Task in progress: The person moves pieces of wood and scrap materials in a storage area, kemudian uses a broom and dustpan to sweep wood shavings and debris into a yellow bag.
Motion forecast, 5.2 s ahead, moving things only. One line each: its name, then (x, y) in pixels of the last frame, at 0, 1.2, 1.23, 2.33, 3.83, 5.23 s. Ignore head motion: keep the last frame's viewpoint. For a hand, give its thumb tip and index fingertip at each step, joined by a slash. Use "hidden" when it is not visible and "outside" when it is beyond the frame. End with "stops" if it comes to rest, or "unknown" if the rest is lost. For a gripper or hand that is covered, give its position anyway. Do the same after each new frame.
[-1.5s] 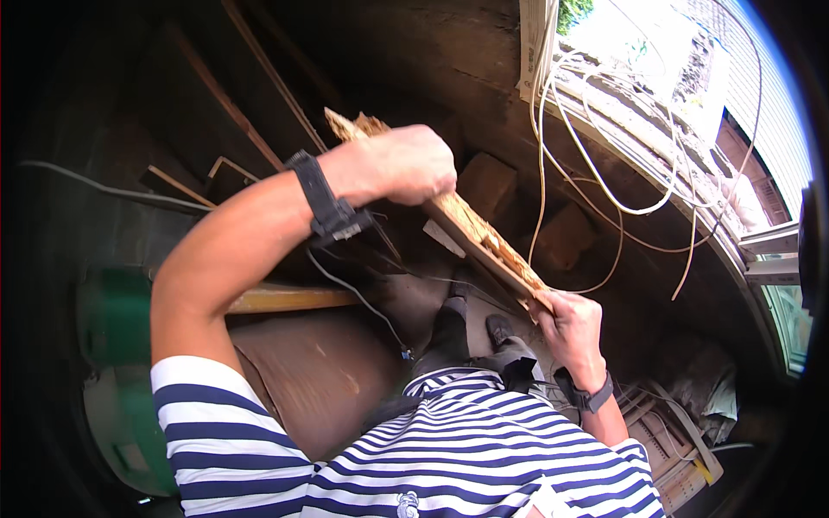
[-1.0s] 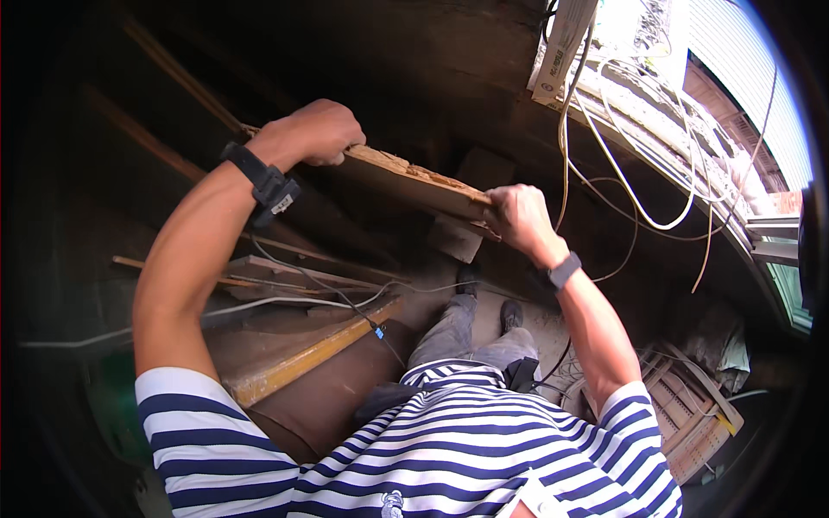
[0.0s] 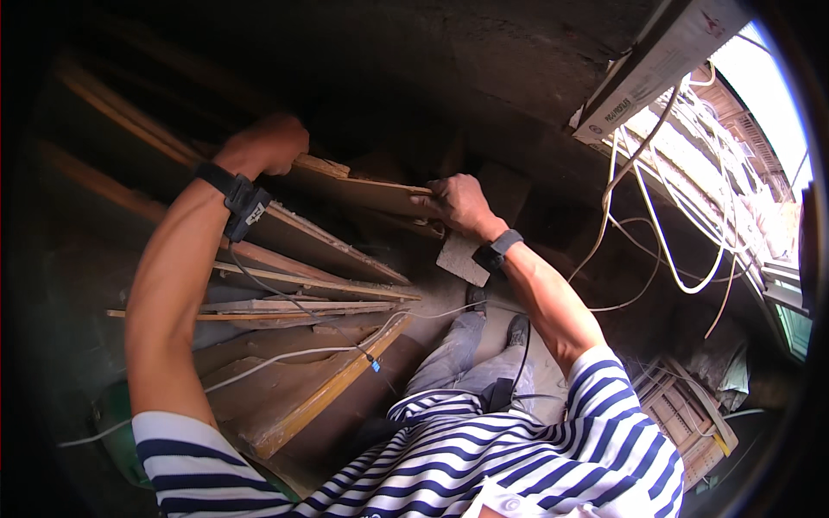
left hand: (287, 159)/(294, 156) (450, 386)/(449, 372) (452, 392)/(451, 377) (433, 416)/(434, 410) (447, 442)/(448, 436) (454, 472)/(455, 468)
right hand: (420, 200)/(438, 200) (580, 369)/(581, 364) (587, 376)/(588, 372) (581, 434)/(579, 432) (604, 436)/(602, 437) (599, 415)/(598, 412)

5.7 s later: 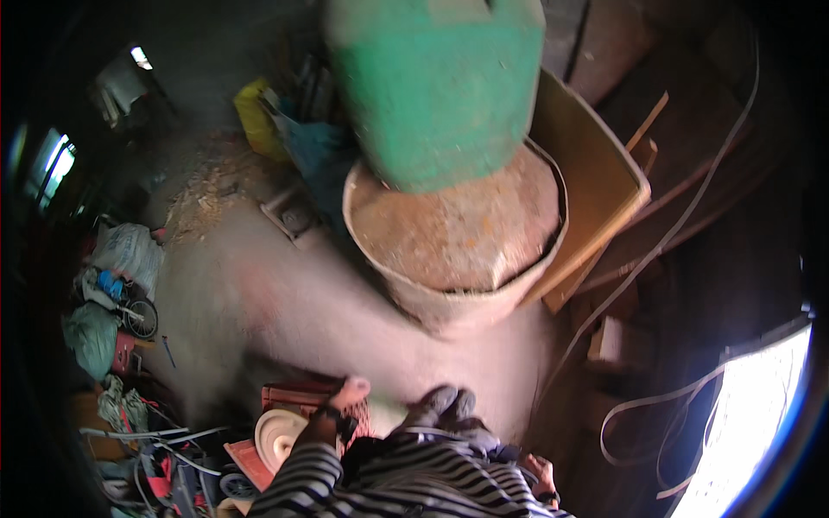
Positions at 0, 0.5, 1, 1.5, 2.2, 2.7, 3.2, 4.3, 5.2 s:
left hand: (370, 390)/(371, 387) (343, 435)/(345, 434) (326, 401)/(326, 398) (309, 422)/(312, 422) (268, 388)/(272, 390) (221, 332)/(225, 334) (205, 318)/(209, 319) (178, 284)/(181, 286) (138, 252)/(138, 254)
right hand: (528, 457)/(525, 461) (532, 374)/(529, 375) (417, 336)/(421, 337) (328, 302)/(334, 305) (309, 252)/(314, 258) (277, 217)/(283, 221) (254, 197)/(259, 202) (217, 180)/(224, 185) (203, 174)/(209, 177)

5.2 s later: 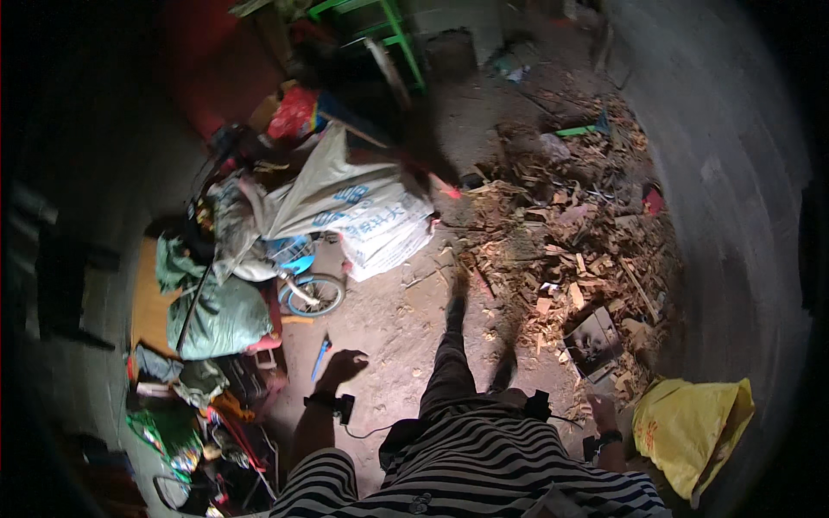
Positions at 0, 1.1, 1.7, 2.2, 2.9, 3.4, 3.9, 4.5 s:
red broom: (389, 149) (394, 172) (450, 163) (585, 290) (607, 289) (645, 264) (647, 263) (561, 315)
metal dustpan with long handle: (593, 342) (593, 342) (593, 342) (594, 361) (544, 442) (571, 417) (576, 418) (601, 403)
left hand: (367, 364)/(366, 357) (339, 144)/(339, 139) (355, 212)/(352, 204) (595, 242)/(588, 228) (616, 261)/(609, 247) (650, 264)/(642, 250) (651, 273)/(654, 268) (553, 296)/(553, 292)
right hand: (588, 395)/(586, 396) (554, 415)/(547, 422) (594, 376)/(595, 389) (595, 399)/(583, 403) (547, 463)/(532, 464) (571, 443)/(560, 444) (581, 429)/(571, 433) (619, 398)/(612, 403)

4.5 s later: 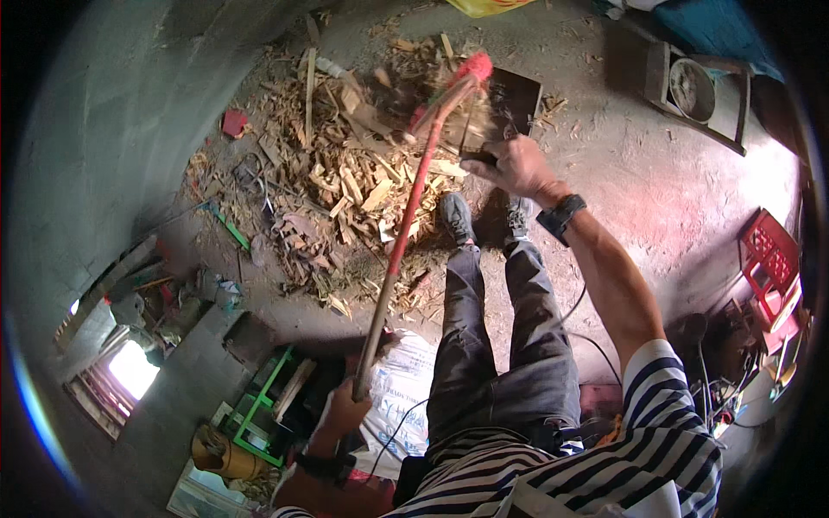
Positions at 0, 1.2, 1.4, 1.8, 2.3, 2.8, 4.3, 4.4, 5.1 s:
red broom: (405, 231) (409, 254) (437, 250) (334, 170) (446, 235) (347, 300) (382, 296) (386, 296) (376, 313)
metal dustpan with long handle: (503, 111) (490, 102) (499, 107) (488, 106) (507, 115) (495, 118) (490, 99) (490, 101) (486, 108)
left hand: (366, 396)/(364, 390) (414, 406)/(407, 401) (413, 422)/(405, 420) (355, 266)/(346, 258) (418, 379)/(415, 374) (376, 425)/(370, 423) (414, 336)/(405, 337) (421, 338)/(411, 338) (395, 344)/(389, 346)
right hand: (470, 168)/(488, 157) (489, 149)/(505, 142) (493, 148)/(516, 143) (493, 144)/(508, 140) (508, 153)/(525, 150) (514, 148)/(534, 148) (503, 155)/(524, 144) (502, 155)/(523, 144) (487, 168)/(509, 153)

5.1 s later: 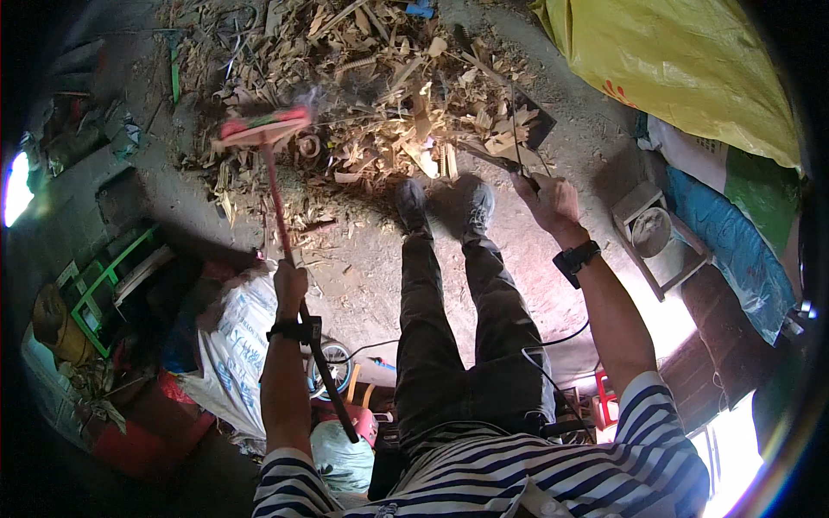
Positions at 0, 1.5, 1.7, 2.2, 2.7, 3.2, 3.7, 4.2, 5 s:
red broom: (284, 236) (375, 219) (398, 244) (394, 227) (380, 233) (386, 246) (363, 234) (263, 297) (263, 332)
metal dustpan with long handle: (516, 129) (532, 135) (527, 133) (516, 135) (523, 139) (510, 136) (502, 134) (466, 147) (343, 180)
left hand: (288, 278)/(279, 277) (374, 277)/(359, 263) (392, 313)/(380, 301) (381, 286)/(371, 274) (355, 313)/(349, 302) (372, 314)/(364, 295) (339, 316)/(333, 308) (250, 342)/(247, 347) (438, 278)/(414, 239)
right hand: (504, 182)/(521, 182) (517, 181)/(528, 178) (515, 181)/(529, 182) (525, 174)/(535, 171) (534, 188)/(547, 188) (530, 194)/(548, 201) (540, 183)/(560, 200) (514, 166)/(531, 187) (432, 244)/(433, 264)

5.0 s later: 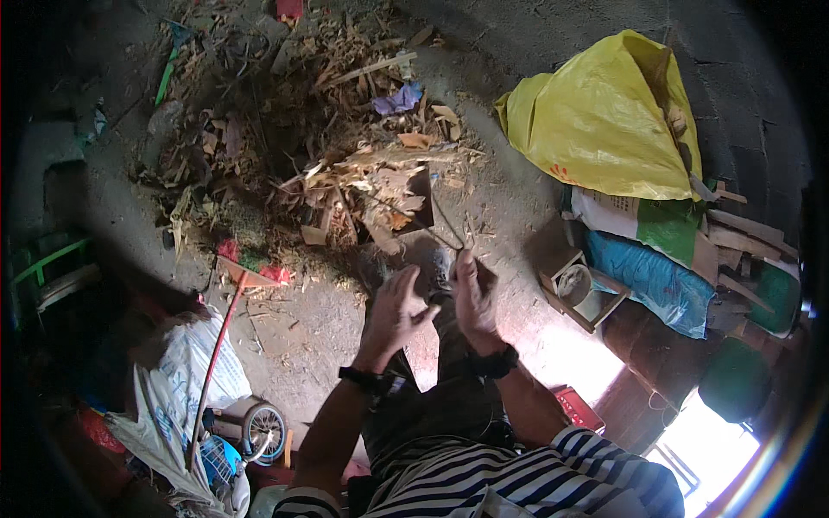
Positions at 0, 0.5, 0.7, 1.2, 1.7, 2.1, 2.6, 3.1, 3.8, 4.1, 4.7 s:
metal dustpan with long handle: (391, 207) (467, 255) (463, 288) (472, 299) (705, 211) (745, 341) (659, 246) (756, 256) (786, 228) (782, 199) (731, 158)
left hand: (429, 308)/(414, 272) (403, 310)/(373, 300) (380, 306)/(351, 292) (354, 285)/(342, 273) (351, 206)/(349, 206) (332, 219)/(343, 232) (670, 155)/(589, 239) unknown
right hand: (469, 255)/(455, 278) (401, 378)/(390, 359) (403, 500)/(392, 468) unknown

